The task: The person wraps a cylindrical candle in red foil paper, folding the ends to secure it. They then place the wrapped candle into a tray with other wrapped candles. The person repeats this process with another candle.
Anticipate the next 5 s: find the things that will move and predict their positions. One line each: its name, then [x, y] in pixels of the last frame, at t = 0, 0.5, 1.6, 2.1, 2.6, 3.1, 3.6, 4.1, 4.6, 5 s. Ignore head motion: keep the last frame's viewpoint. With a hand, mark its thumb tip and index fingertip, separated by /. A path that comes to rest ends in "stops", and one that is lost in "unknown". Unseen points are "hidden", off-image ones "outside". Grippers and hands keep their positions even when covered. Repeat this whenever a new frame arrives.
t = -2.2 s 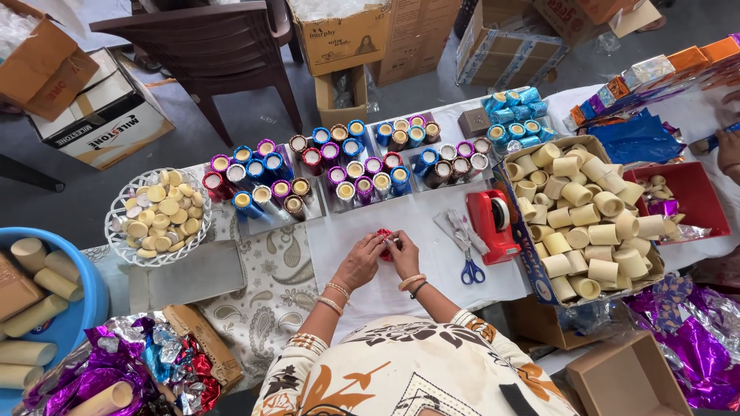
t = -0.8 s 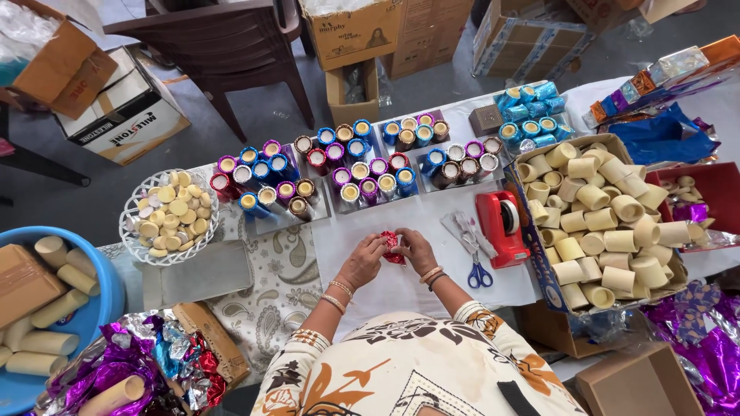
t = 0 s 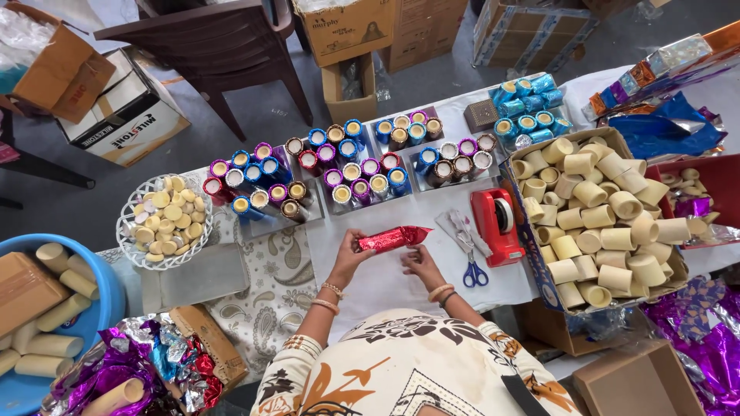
left hand: [374, 251]/[365, 236] [383, 260]/[380, 236] [381, 249]/[382, 233] [388, 256]/[384, 245] [383, 244]/[380, 240] [387, 243]/[382, 234] [376, 244]/[368, 221] [381, 259]/[377, 249] [380, 253]/[378, 246] [371, 250]/[363, 231]
right hand: [405, 256]/[407, 250] [383, 257]/[386, 232] [395, 247]/[392, 236] [388, 240]/[388, 238] [390, 248]/[386, 242] [391, 250]/[388, 243] [388, 251]/[385, 245] stops

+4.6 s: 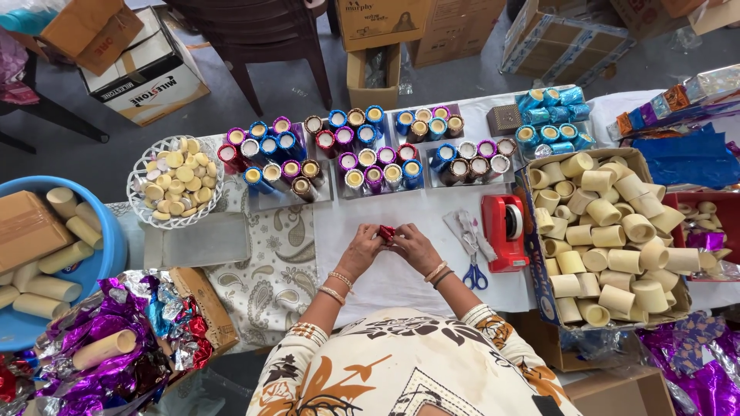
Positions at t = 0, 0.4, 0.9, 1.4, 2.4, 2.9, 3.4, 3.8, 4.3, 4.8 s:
left hand: [384, 247]/[383, 240] [376, 242]/[370, 222] [384, 234]/[388, 230] [387, 245]/[388, 239] [384, 230]/[384, 226] [384, 248]/[384, 239] stops
right hand: [392, 248]/[389, 238] [391, 247]/[388, 240] [391, 244]/[392, 233] [391, 244]/[391, 231] [389, 247]/[387, 236] [390, 241]/[390, 236] [391, 248]/[391, 239] [389, 246]/[390, 238] [390, 229]/[386, 221] [386, 231]/[386, 225]

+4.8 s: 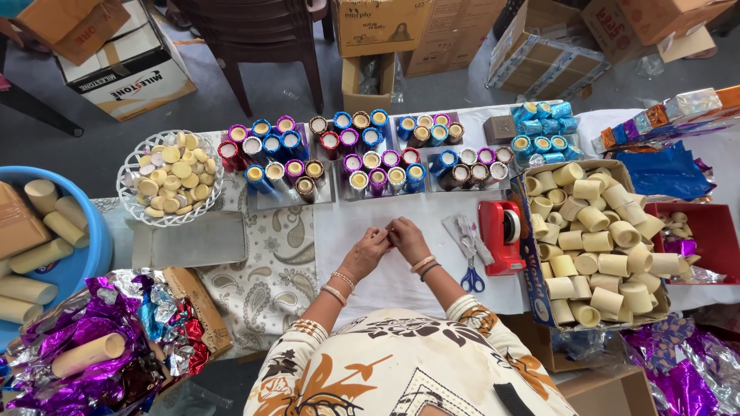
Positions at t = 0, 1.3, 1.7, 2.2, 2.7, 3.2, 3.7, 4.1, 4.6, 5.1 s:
right hand: [389, 234]/[389, 228] [392, 251]/[392, 240] [394, 249]/[393, 243] [392, 250]/[392, 245] [396, 251]/[396, 242] [395, 248]/[395, 238] [394, 235]/[399, 227] [398, 235]/[403, 229] [394, 247]/[393, 239] [395, 248]/[393, 237]

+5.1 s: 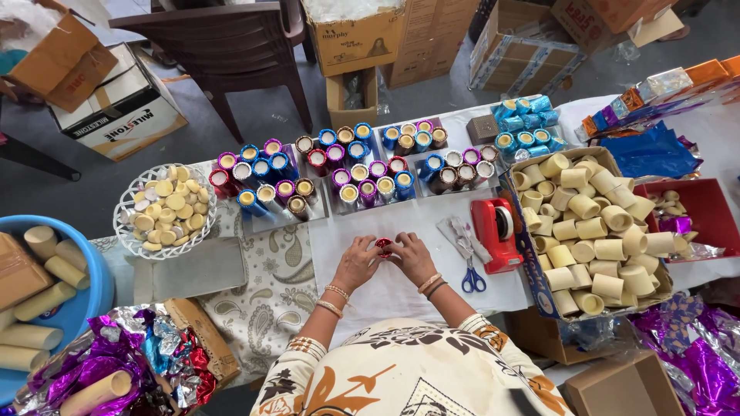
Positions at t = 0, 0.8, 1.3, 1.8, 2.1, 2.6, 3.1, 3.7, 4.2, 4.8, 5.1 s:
right hand: [388, 257]/[385, 246] [392, 255]/[390, 248] [410, 246]/[406, 237] [400, 259]/[395, 241] [402, 260]/[395, 247] [392, 253]/[390, 249] [390, 255]/[389, 249] [452, 254]/[450, 244] [521, 251]/[524, 251] [520, 250]/[522, 251] [522, 258]/[529, 258]

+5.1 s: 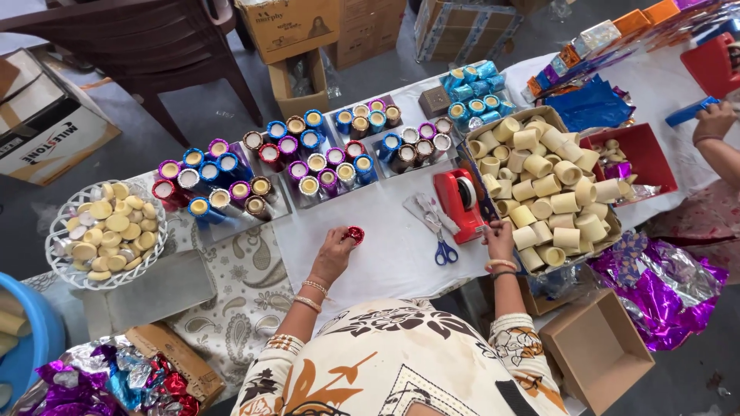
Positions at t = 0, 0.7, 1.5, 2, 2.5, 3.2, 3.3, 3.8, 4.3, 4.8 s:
left hand: [350, 245]/[353, 242] [353, 247]/[353, 243] [353, 248]/[351, 243] [353, 247]/[350, 240] [352, 248]/[353, 238] [348, 241]/[349, 234] [349, 238]/[348, 227] [352, 233]/[349, 227] [352, 233]/[349, 227] [334, 237]/[336, 231]
right hand: [485, 226]/[491, 224] [380, 242]/[379, 242] [358, 241]/[357, 240] [358, 243]/[358, 238] [360, 246]/[359, 242] [371, 235]/[366, 229] [369, 234]/[366, 227] [374, 226]/[368, 222] [380, 222]/[373, 216] [353, 242]/[350, 234]

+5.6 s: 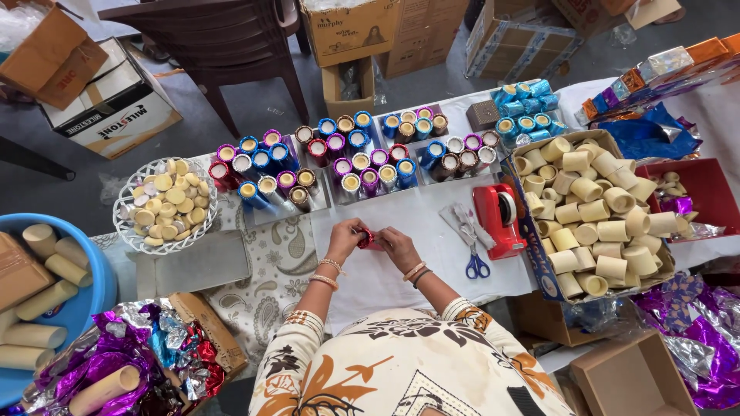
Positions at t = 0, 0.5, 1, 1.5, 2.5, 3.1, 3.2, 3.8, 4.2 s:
left hand: [363, 234]/[366, 228] [365, 235]/[367, 228] [373, 234]/[373, 230] [377, 233]/[376, 229] [380, 233]/[379, 228] [377, 234]/[378, 228] [376, 234]/[377, 226] [374, 253]/[379, 241] [369, 251]/[376, 241]
right hand: [378, 240]/[378, 237] [383, 230]/[383, 231] [391, 223]/[394, 222] [398, 225]/[402, 222] [387, 231]/[391, 224] [405, 228]/[408, 223] [415, 231]/[418, 226] [458, 265]/[451, 254] [460, 257]/[460, 248]

